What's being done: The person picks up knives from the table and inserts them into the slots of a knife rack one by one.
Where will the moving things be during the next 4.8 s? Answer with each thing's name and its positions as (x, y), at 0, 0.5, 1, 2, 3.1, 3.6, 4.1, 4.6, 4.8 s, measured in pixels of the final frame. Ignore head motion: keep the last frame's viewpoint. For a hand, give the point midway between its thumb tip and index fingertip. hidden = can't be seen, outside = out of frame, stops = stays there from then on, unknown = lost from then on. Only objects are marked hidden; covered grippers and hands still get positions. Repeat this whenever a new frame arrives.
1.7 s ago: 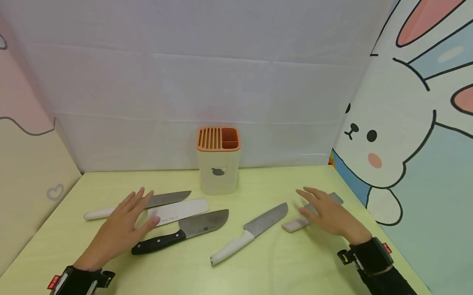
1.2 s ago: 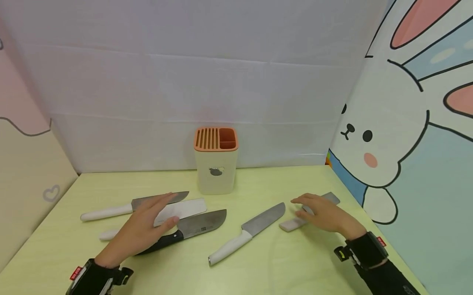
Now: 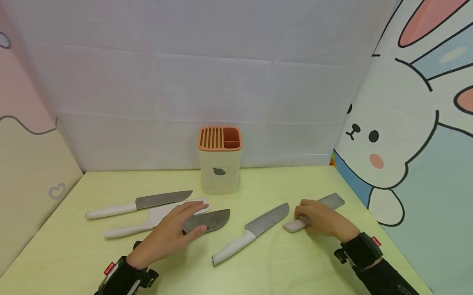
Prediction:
small knife with pale pink handle: (314, 213) (314, 212) (311, 213) (283, 193) (242, 176) (236, 176) (232, 179) (223, 183) (220, 186)
left hand: (205, 217) (205, 216) (203, 214) (207, 192) (208, 164) (209, 159) (213, 159) (221, 160) (222, 162)
right hand: (303, 223) (303, 223) (298, 218) (270, 193) (238, 171) (234, 170) (231, 172) (221, 178) (218, 180)

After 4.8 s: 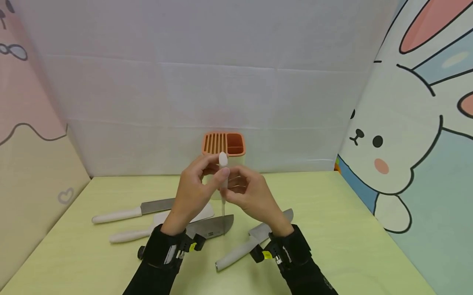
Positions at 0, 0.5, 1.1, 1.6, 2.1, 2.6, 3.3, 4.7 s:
small knife with pale pink handle: (223, 189) (224, 189) (225, 189) (220, 187) (218, 185) (215, 176) (217, 137) (226, 99)
left hand: (226, 166) (227, 165) (226, 166) (221, 164) (218, 162) (216, 153) (218, 100) (231, 61)
right hand: (221, 184) (222, 183) (223, 186) (227, 187) (253, 190) (270, 191) (276, 189) unknown

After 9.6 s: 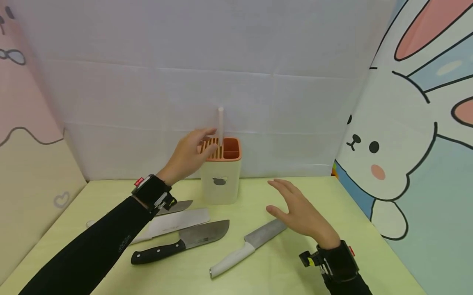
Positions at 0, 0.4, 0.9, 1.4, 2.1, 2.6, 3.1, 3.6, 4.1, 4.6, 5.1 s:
santoku knife with white handle and metal end cap: (251, 244) (251, 244) (251, 244) (251, 244) (251, 244) (251, 244) (251, 244) (251, 244) (253, 237) (253, 226) (254, 209)
left hand: (216, 139) (209, 168) (207, 203) (210, 219) (214, 229) (213, 232) (213, 232) (211, 230) (210, 227) (211, 223) (213, 208)

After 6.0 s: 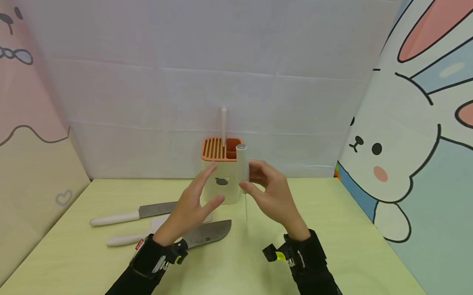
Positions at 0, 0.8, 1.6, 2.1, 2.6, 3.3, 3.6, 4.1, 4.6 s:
santoku knife with white handle and metal end cap: (245, 188) (232, 190) (235, 189) (236, 189) (234, 191) (235, 189) (235, 188) (235, 178) (228, 161)
left hand: (218, 180) (215, 175) (231, 152) (239, 152) (241, 156) (243, 155) (243, 154) (242, 144) (234, 121)

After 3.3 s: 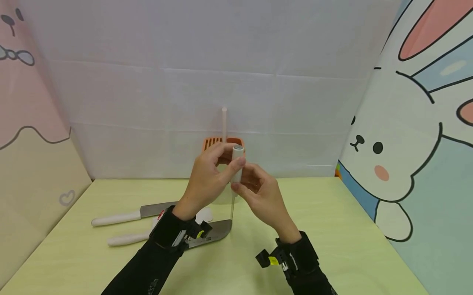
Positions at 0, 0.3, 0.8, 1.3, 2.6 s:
santoku knife with white handle and metal end cap: (234, 191) (234, 190) (234, 181) (226, 164) (216, 112)
left hand: (242, 157) (242, 157) (240, 147) (232, 124) (221, 54)
right hand: (233, 178) (233, 177) (235, 172) (245, 175) (263, 183)

